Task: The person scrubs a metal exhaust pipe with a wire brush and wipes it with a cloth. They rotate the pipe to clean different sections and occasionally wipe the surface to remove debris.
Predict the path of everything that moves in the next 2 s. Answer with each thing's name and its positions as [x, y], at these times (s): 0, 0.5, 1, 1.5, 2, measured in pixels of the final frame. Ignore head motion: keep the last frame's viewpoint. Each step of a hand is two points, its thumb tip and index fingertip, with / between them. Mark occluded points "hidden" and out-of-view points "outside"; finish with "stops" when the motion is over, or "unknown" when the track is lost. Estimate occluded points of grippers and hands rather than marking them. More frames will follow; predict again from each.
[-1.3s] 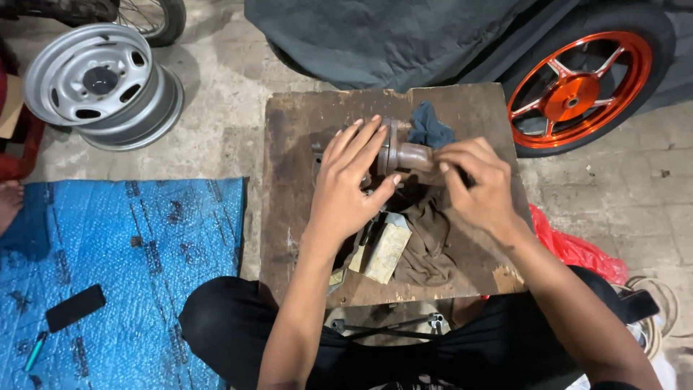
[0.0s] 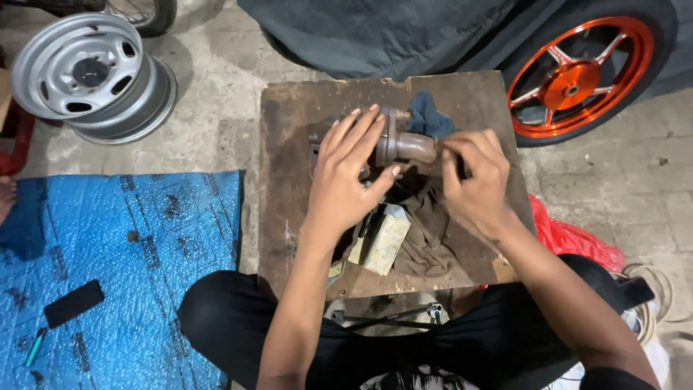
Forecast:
small wire brush: [440, 156] [437, 156] [421, 144] [413, 137] [413, 134]
right hand: [447, 147]/[441, 147] [445, 141]/[438, 144] [426, 138]/[422, 142] [417, 136]/[411, 141] [420, 136]/[414, 140]

